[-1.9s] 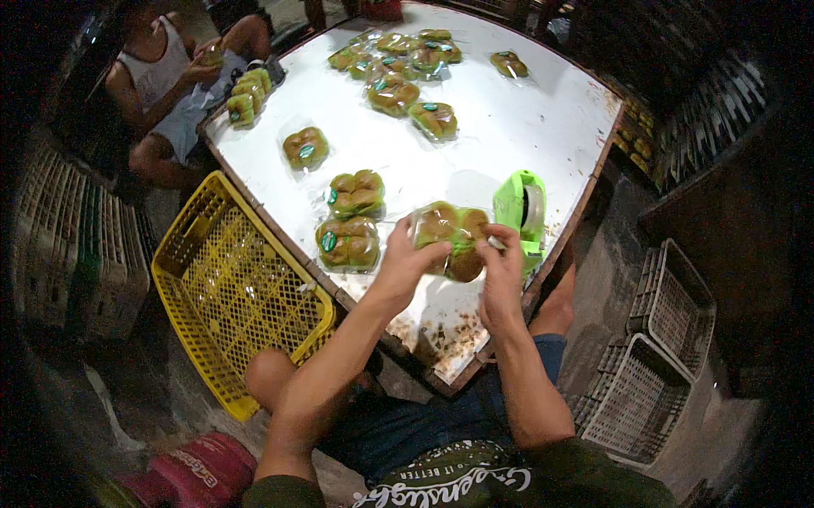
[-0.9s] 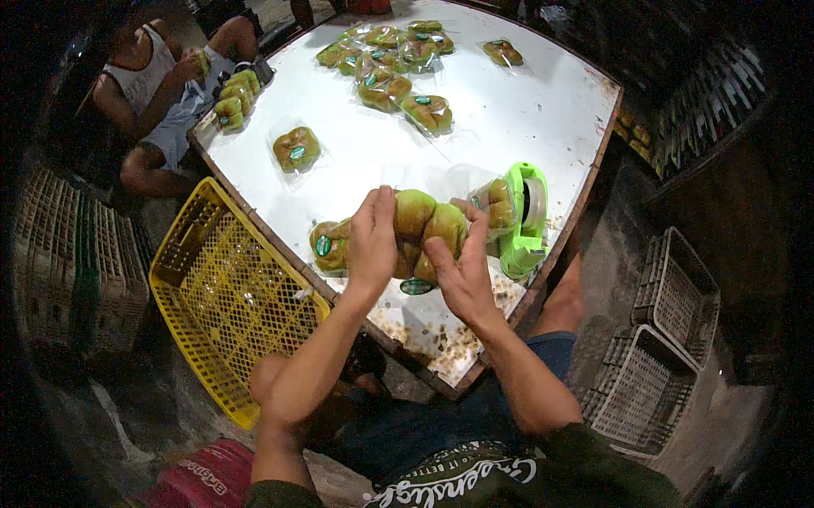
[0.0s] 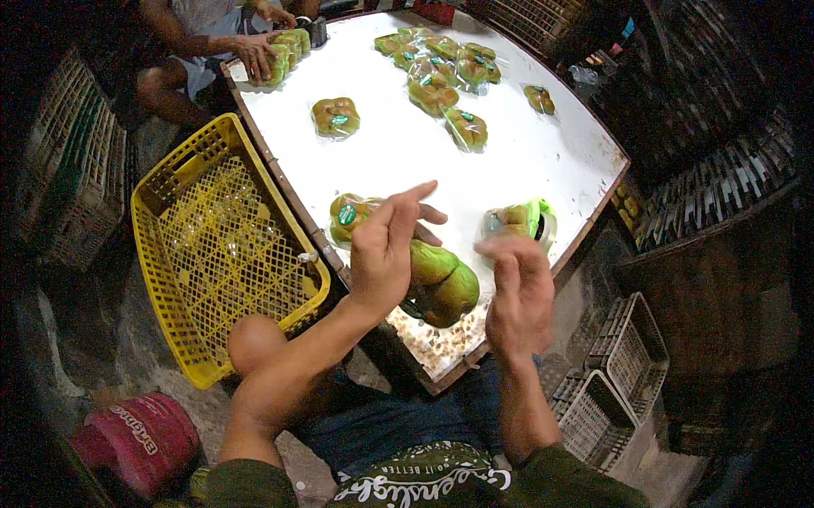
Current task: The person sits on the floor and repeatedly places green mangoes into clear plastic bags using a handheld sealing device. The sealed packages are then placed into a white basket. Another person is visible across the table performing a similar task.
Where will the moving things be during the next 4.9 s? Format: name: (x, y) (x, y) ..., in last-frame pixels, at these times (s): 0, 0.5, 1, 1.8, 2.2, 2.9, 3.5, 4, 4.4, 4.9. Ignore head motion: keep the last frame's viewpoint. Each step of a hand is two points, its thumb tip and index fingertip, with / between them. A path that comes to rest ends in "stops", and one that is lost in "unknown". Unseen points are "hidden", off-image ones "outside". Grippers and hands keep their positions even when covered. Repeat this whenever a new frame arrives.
bagged green-brown four-piece pack: (439, 282) (442, 251) (464, 293) (445, 292) (458, 278) (460, 245) (446, 288) (440, 278) (446, 262) (489, 223)
left hand: (428, 210)/(443, 200) (418, 207)/(433, 201) (463, 243)/(457, 233) (456, 252)/(427, 194) (452, 249)/(447, 230) (459, 240)/(450, 239) (441, 245)/(428, 243) (436, 243)/(426, 243) (455, 228)/(449, 218) (398, 249)/(391, 179)
right hand: (495, 252)/(493, 258) (504, 242)/(505, 248) (518, 242)/(517, 229) (465, 271)/(471, 250) (478, 253)/(483, 249) (479, 241)/(483, 246) (541, 263)/(536, 273) (472, 271)/(468, 280) (471, 262)/(470, 246) (525, 302)/(523, 296)

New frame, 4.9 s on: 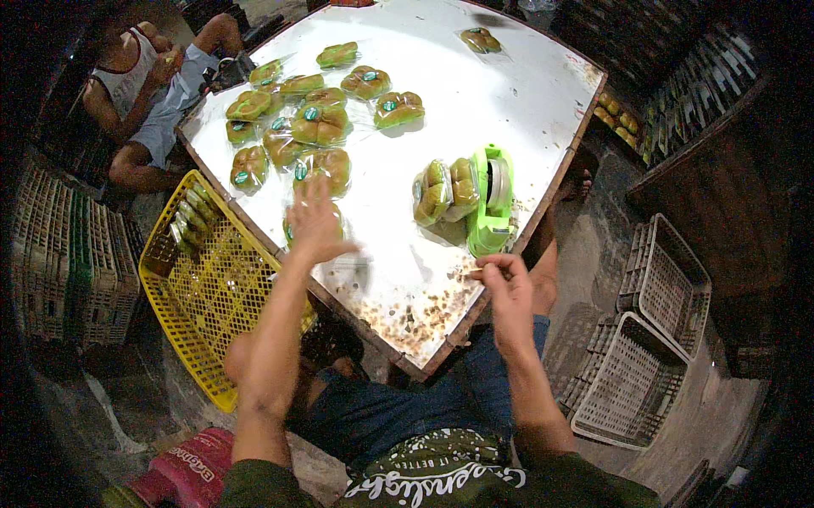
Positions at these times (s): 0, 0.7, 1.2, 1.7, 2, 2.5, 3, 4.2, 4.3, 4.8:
bagged green-brown four-piece pack: (313, 226) (380, 278) (341, 257) (367, 274) (360, 287) (341, 258) (370, 266) (398, 193) stops
bagged green-brown four-piece pack: (323, 171) (323, 171) (323, 171) (323, 171) (323, 171) (323, 171) (323, 171) (323, 171) (323, 171) (369, 211)
left hand: (350, 246)/(320, 183) (332, 227)/(346, 232) (274, 201)/(295, 207) (334, 238)/(346, 234) (340, 249)/(333, 230) (351, 251)/(334, 251) (350, 237)/(337, 234) (400, 188)/(400, 178) (374, 194)/(356, 174) (335, 214)/(341, 202)
right hand: (478, 268)/(477, 261) (390, 247)/(398, 247) (356, 191)/(358, 195) (359, 264)/(368, 223) (362, 267)/(355, 236) (371, 241)/(378, 238) (500, 209)/(508, 217) (397, 170)/(411, 151) (366, 158)/(389, 131) (353, 247)/(386, 193)

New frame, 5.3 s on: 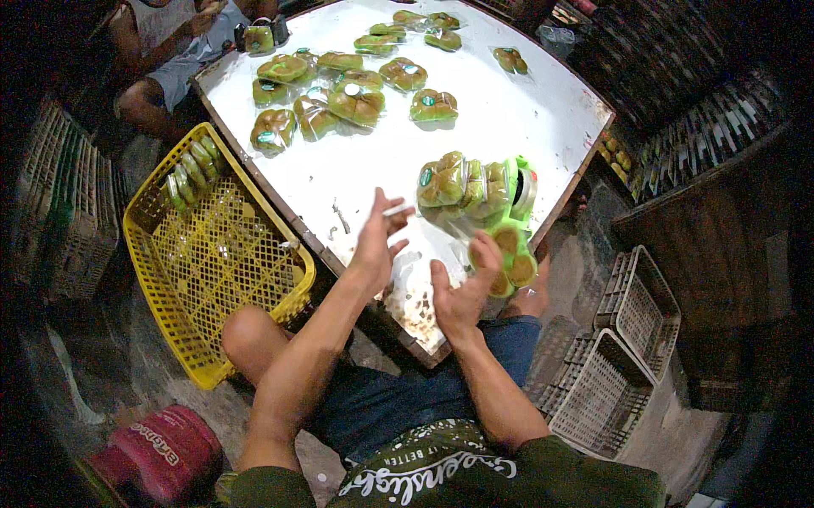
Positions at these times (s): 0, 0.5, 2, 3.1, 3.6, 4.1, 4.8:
bagged green-brown four-piece pack: (505, 258) (490, 271) (393, 180) (388, 252) (396, 255) (408, 264) (428, 263)
left hand: (377, 192)/(404, 202) (434, 225)/(430, 228) (334, 172)/(327, 178) (358, 175)/(332, 159) (397, 205)/(395, 200) (409, 222)/(379, 184) (414, 231)/(400, 228)
right hand: (439, 259)/(480, 237) (477, 285)/(517, 258) (450, 186)/(455, 189) (468, 184)/(459, 185) (409, 238)/(415, 197) (431, 241)/(420, 224) (519, 217)/(524, 227)

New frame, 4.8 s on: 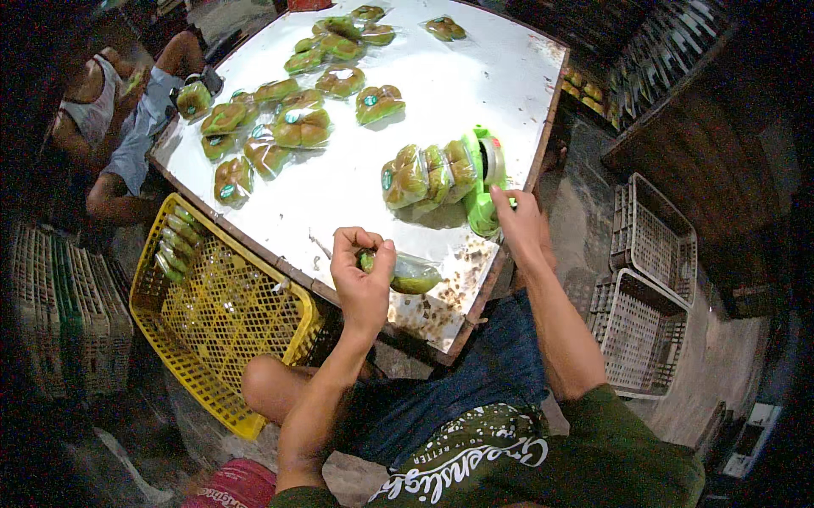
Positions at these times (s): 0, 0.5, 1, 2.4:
bagged green-brown four-piece pack: (404, 272) (389, 262) (356, 212) (360, 191)
bagged green-brown four-piece pack: (379, 104) (379, 104) (379, 104) (377, 257)
left hand: (383, 243)/(367, 246) (369, 233)/(355, 239) (341, 210)/(340, 192) (343, 236)/(339, 233)
right hand: (493, 190)/(502, 197) (438, 232)/(433, 243) (384, 214)/(387, 192) (408, 217)/(407, 213)

